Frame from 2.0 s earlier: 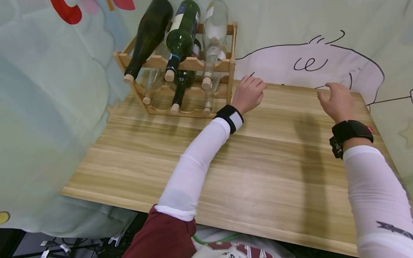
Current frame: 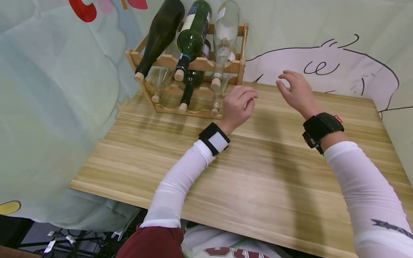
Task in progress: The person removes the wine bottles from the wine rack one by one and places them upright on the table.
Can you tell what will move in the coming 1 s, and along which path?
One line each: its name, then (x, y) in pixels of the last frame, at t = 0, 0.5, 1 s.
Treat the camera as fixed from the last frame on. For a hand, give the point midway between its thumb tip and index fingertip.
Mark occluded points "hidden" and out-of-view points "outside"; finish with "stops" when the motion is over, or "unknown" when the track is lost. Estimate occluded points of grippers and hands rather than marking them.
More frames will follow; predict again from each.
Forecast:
left hand: (245, 95) (235, 90) (219, 78)
right hand: (269, 81) (252, 70) (234, 69)

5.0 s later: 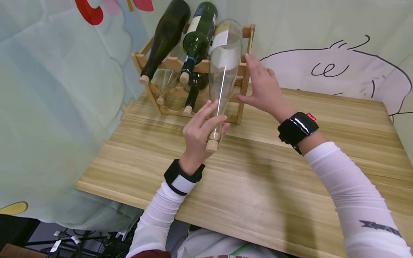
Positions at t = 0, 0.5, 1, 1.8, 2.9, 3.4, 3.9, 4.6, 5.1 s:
clear glass wine bottle with cork: (224, 66) (223, 71) (223, 79) (226, 98) (257, 117) (261, 123) (257, 128) (255, 133) (257, 132)
left hand: (218, 119) (220, 126) (222, 134) (232, 154) (255, 174) (260, 160) (258, 150) (258, 140) (258, 133)
right hand: (231, 79) (212, 84) (210, 94) (213, 107) (243, 117) (250, 120) (249, 124) (245, 128) (246, 128)

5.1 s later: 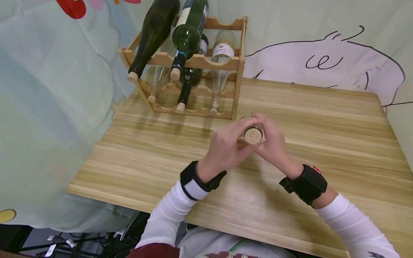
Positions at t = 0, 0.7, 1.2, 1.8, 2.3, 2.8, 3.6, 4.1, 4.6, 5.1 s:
clear glass wine bottle with cork: (252, 129) (261, 102) (268, 93) (269, 85) stops
left hand: (253, 131) (265, 84) (275, 67) (277, 57) (276, 54) (273, 56) (262, 68) (255, 69) (223, 61) (190, 59)
right hand: (241, 125) (251, 99) (257, 92) (259, 86) (259, 84) (258, 84) stops

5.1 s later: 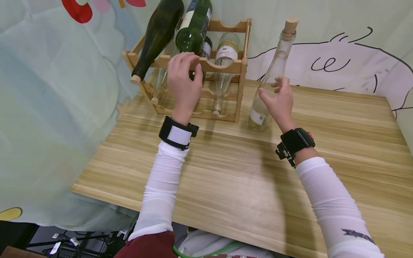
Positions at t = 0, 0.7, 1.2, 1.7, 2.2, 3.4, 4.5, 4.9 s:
left hand: (192, 62) (177, 66) (178, 68) (177, 68) (177, 68) (177, 68) (174, 64) (179, 61)
right hand: (259, 86) (259, 85) (259, 85) (258, 85) (267, 79) (223, 62) (219, 65) (220, 65)

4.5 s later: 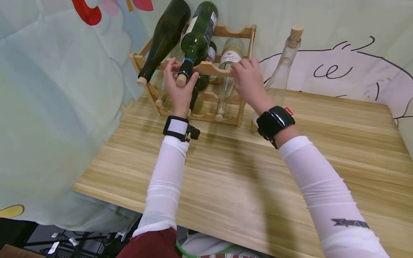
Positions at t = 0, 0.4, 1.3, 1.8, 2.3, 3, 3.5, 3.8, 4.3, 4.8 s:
green wine bottle with blue neck band: (199, 37) (199, 37) (196, 41) (195, 42) (190, 49) (186, 58) (183, 63) (181, 66) (179, 71) (176, 78)
left hand: (180, 67) (185, 64) (182, 70) (181, 69) (174, 77) (169, 88) (165, 94) (162, 96) (160, 101) (157, 109)

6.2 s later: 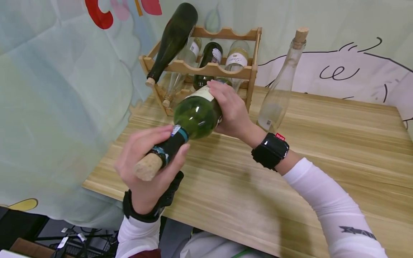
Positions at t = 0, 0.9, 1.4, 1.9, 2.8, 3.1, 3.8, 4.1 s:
green wine bottle with blue neck band: (199, 114) (217, 120) (228, 126) (232, 129) (240, 124) (246, 121) (254, 119) (257, 118)
left hand: (171, 140) (187, 131) (204, 122) (217, 115) (231, 98) (239, 93) (255, 84) (262, 81)
right hand: (197, 107) (217, 114) (224, 125) (226, 132) (231, 129) (235, 127) (241, 125) (243, 125)

